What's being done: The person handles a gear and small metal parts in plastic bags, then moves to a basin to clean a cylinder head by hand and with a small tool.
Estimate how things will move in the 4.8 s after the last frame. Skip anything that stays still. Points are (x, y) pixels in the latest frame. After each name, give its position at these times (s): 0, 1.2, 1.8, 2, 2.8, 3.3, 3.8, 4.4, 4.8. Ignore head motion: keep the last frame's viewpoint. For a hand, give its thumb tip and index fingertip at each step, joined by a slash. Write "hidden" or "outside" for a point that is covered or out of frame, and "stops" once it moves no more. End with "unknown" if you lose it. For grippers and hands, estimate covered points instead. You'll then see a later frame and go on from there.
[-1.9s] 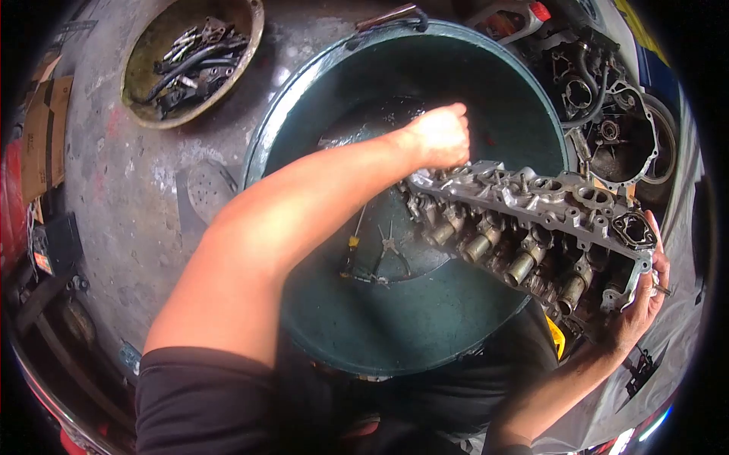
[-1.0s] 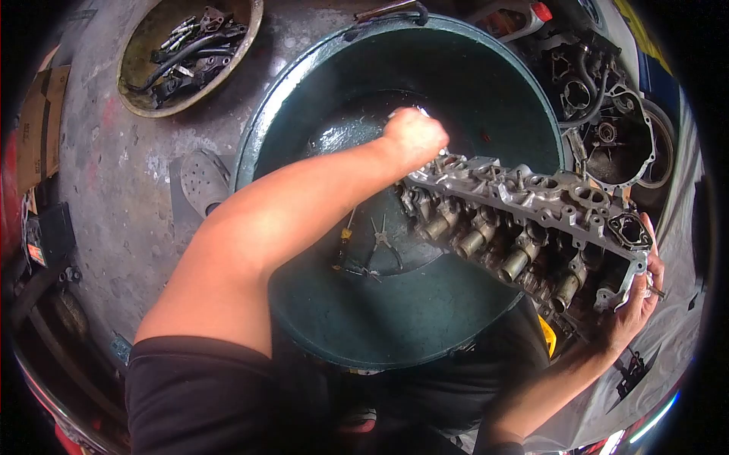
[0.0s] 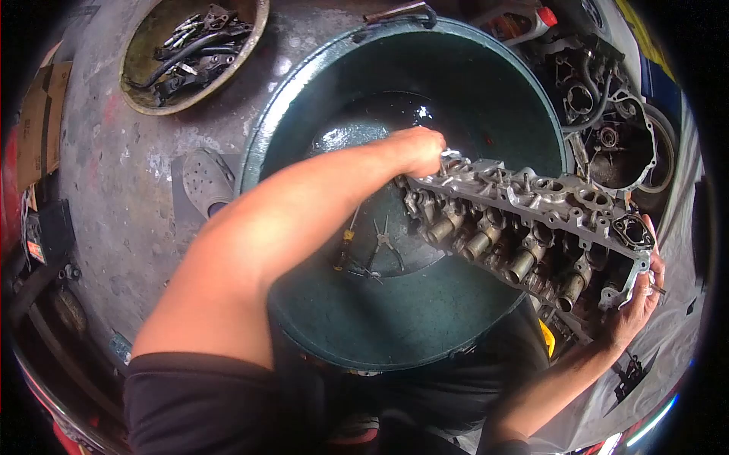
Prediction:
blue and white toothbrush: (444, 154) (451, 157) (458, 152) (460, 154) (453, 133) (448, 134) (455, 154) (414, 105) (434, 152)
left hand: (426, 160)/(433, 157) (436, 163)/(435, 160) (436, 169)/(439, 163) (437, 168)/(440, 163) (434, 149)/(434, 149) (430, 152)/(430, 153) (437, 168)/(437, 169) (404, 124)/(400, 125) (417, 166)/(417, 165)

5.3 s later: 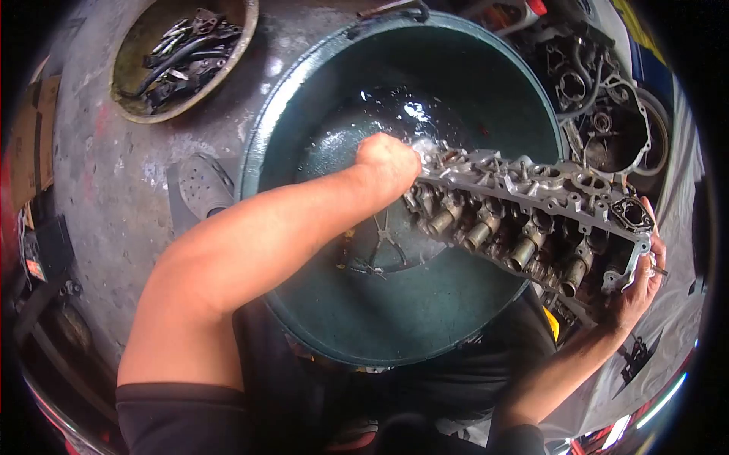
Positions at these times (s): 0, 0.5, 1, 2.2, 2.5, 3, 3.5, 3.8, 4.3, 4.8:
aluminum cylinder head: (530, 215) (527, 217) (525, 217) (528, 237) (517, 240) (526, 240) (523, 230) stops
blue and white toothbrush: (435, 145) (439, 145) (406, 101) (444, 122) (343, 131) stops
yellow and black screwdriver: (347, 241) (347, 241) (347, 241) (347, 241) (347, 241) (375, 195) (432, 136) (415, 197) (419, 180) (420, 189)
left hand: (393, 173)/(394, 173) (418, 161)/(425, 157) (408, 132)/(406, 131) (432, 153)/(431, 146) (382, 153)/(387, 131) (377, 185)/(372, 182) (408, 154)/(403, 149) (390, 213)/(397, 198) (389, 206)/(394, 193) (402, 229)/(408, 216)
right hand: (645, 247)/(640, 234) (645, 246)/(640, 233) (644, 265)/(639, 241) (626, 299)/(625, 275) (624, 299)/(623, 278) (622, 301)/(621, 285) (637, 294)/(631, 270) (634, 292)/(633, 275) (635, 291)/(629, 268) (635, 291)/(633, 268)

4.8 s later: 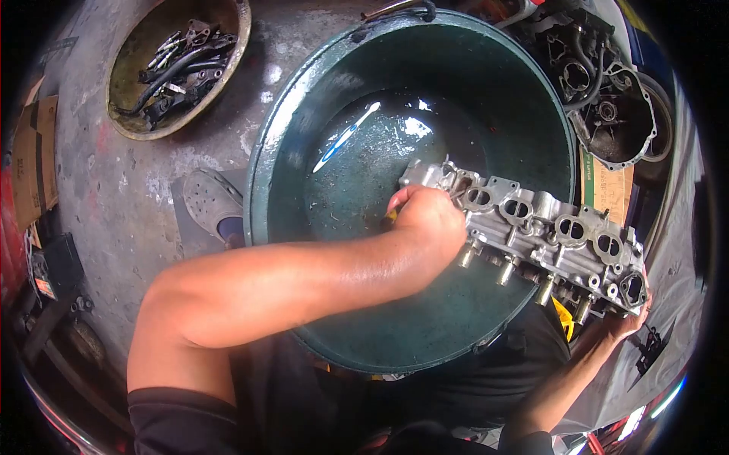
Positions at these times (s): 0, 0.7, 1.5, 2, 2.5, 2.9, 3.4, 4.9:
yellow and black screwdriver: (427, 205) (435, 211) (419, 205) (427, 204) (432, 205) (406, 203) (418, 231) (425, 226)
left hand: (410, 244)/(416, 230) (421, 246)/(428, 228) (383, 243)/(407, 203) (404, 230)/(420, 201) (399, 235)/(409, 211) (378, 232)/(386, 210) (388, 261)/(407, 226) (398, 257)/(416, 224)
right hand: (643, 296)/(642, 271) (645, 299)/(640, 273) (620, 296)/(630, 284) (620, 294)/(630, 286) (633, 296)/(638, 279) (655, 268)/(647, 243) (633, 258)/(646, 245) (639, 264)/(644, 246)

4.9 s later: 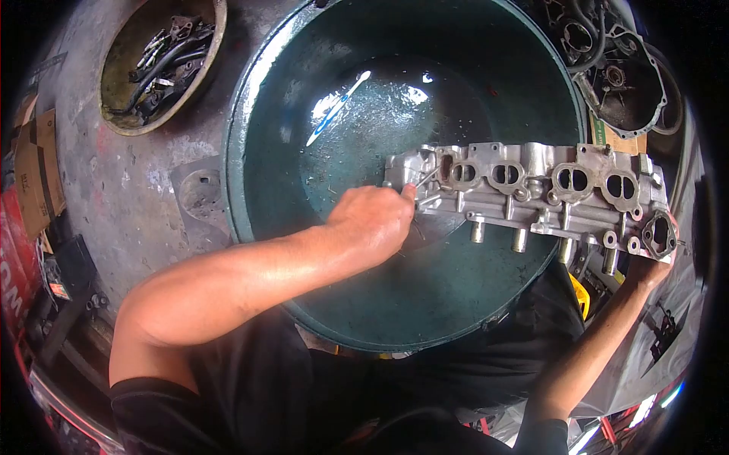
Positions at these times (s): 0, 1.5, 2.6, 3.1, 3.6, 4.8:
left hand: (385, 220)/(403, 185) (386, 217)/(405, 187) (379, 202)/(397, 175) (381, 198)/(396, 174) (382, 202)/(402, 175) (399, 205)/(401, 190)

